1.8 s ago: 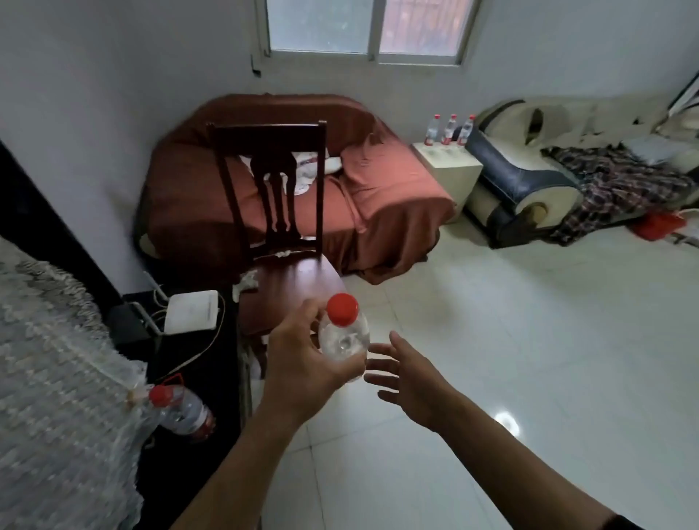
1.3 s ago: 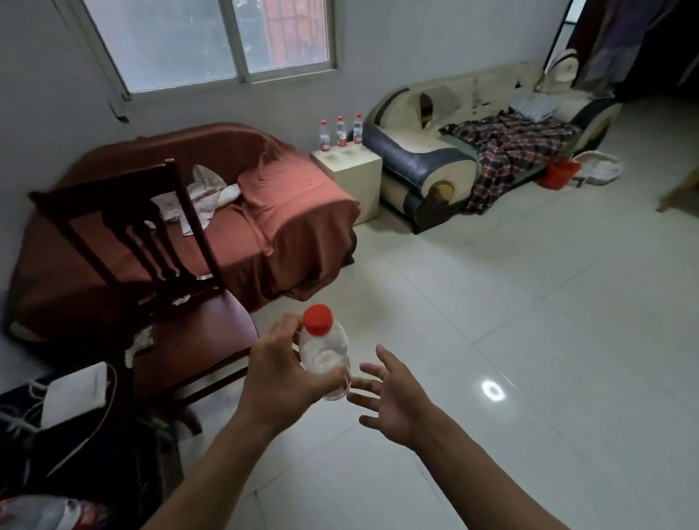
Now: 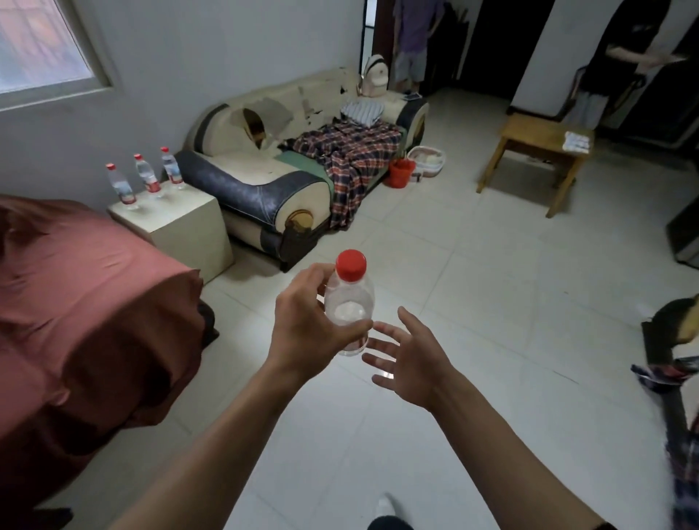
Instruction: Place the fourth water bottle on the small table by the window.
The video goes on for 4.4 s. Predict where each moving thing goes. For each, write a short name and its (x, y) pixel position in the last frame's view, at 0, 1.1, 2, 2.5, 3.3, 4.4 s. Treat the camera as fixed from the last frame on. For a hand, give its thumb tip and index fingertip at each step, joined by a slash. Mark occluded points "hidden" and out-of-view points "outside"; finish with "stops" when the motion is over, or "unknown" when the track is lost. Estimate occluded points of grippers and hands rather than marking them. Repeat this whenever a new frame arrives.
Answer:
small red-capped water bottle: (349, 303) (318, 147) (261, 107) (216, 100) (167, 95) (131, 141)
left hand: (372, 321)/(344, 274) (335, 152)/(312, 135) (273, 110)/(253, 97) (226, 101)/(209, 92) (177, 99)/(164, 88) (138, 139)/(125, 136)
right hand: (394, 311)/(367, 329) (346, 163)/(332, 184) (282, 127)/(271, 141) (240, 116)/(233, 131) (189, 114)/(186, 128) (148, 131)/(151, 138)

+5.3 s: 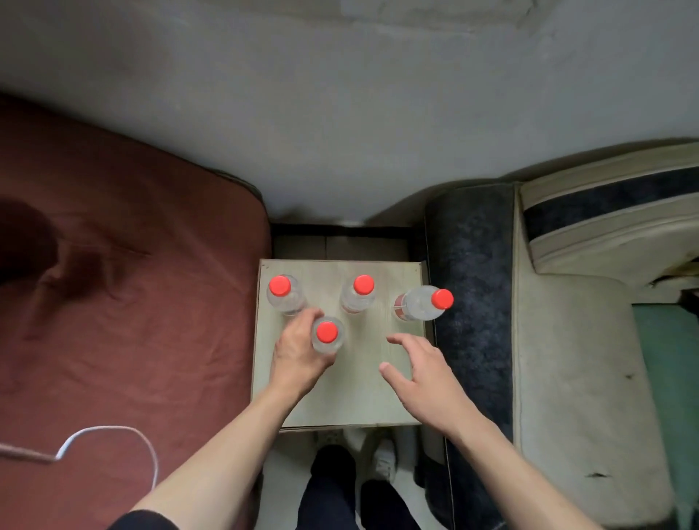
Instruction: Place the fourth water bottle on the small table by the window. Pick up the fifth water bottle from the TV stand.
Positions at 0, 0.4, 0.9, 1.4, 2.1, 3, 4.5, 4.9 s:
left hand: (333, 350)/(324, 319) (339, 360)/(320, 316) (395, 394)/(353, 330) outside/(400, 475) unknown
right hand: (382, 360)/(386, 334) (381, 359)/(383, 330) (419, 388)/(420, 332) outside/(589, 432) unknown

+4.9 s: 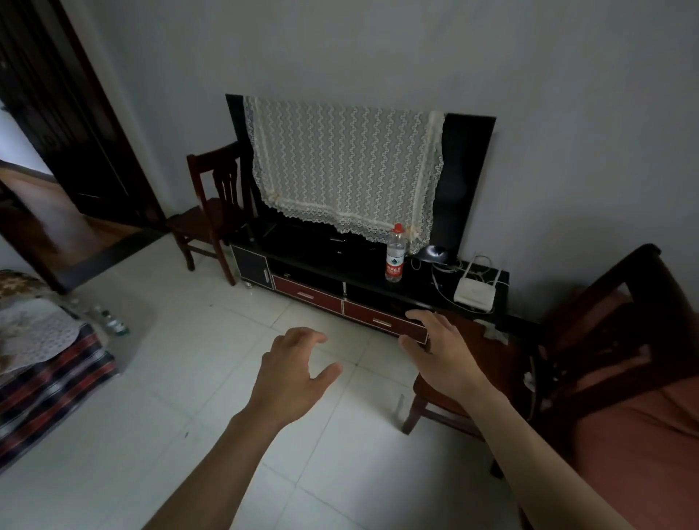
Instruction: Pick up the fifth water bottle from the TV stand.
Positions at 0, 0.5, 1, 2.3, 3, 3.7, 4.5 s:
left hand: (338, 361)/(327, 336) (315, 261)/(309, 246) (309, 231)/(305, 222) (382, 187)/(384, 186) (382, 213)/(387, 211) (391, 246)/(395, 237) (397, 247)/(398, 240)
right hand: (402, 336)/(406, 310) (355, 246)/(363, 234) (333, 222)/(342, 217) (395, 191)/(407, 192) (396, 208)/(407, 211) (396, 244)/(405, 248) (400, 256)/(402, 262)

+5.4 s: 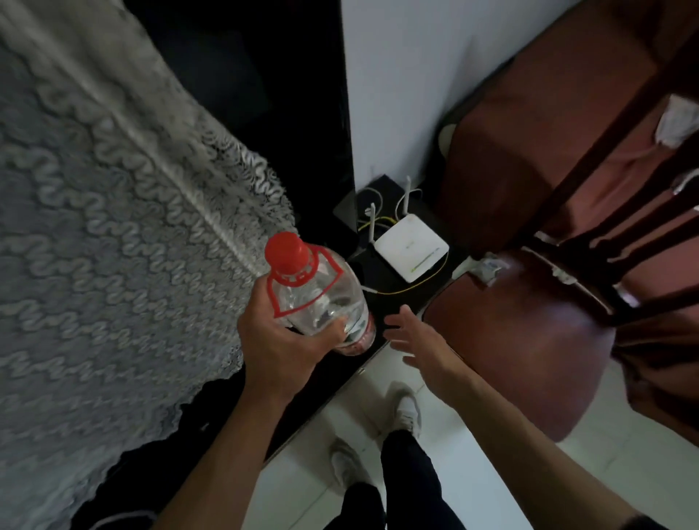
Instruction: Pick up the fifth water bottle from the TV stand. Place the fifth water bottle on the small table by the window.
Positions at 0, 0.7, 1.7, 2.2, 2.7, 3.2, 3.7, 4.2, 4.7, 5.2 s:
large water bottle with red handle: (320, 297) (417, 229) hidden hidden hidden hidden hidden hidden hidden hidden
left hand: (344, 314)/(300, 266) (442, 266)/(398, 172) unknown
right hand: (405, 307)/(386, 319) (500, 265)/(452, 286) outside unknown

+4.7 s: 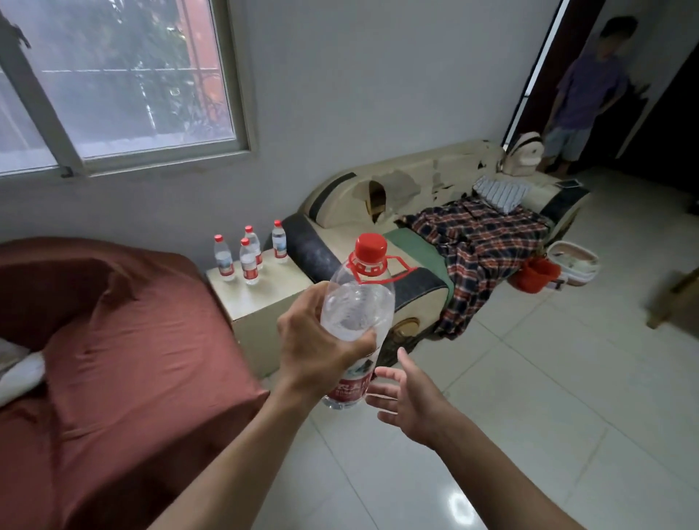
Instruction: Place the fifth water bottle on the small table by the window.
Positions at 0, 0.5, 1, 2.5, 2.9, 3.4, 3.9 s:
large water bottle with red handle: (356, 322) (314, 250) (327, 203) (271, 185) (275, 200) (279, 220) (277, 229)
left hand: (378, 329)/(344, 289) (327, 253)/(306, 230) (336, 204)/(317, 190) (278, 190)/(263, 181) (284, 204)/(265, 196) (288, 218)/(271, 220) (287, 227)/(270, 229)
right hand: (395, 350)/(369, 373) (352, 288)/(333, 312) (349, 242)/(335, 264) (294, 211)/(289, 230) (303, 211)/(297, 222) (296, 224)/(295, 223) (300, 230)/(298, 228)

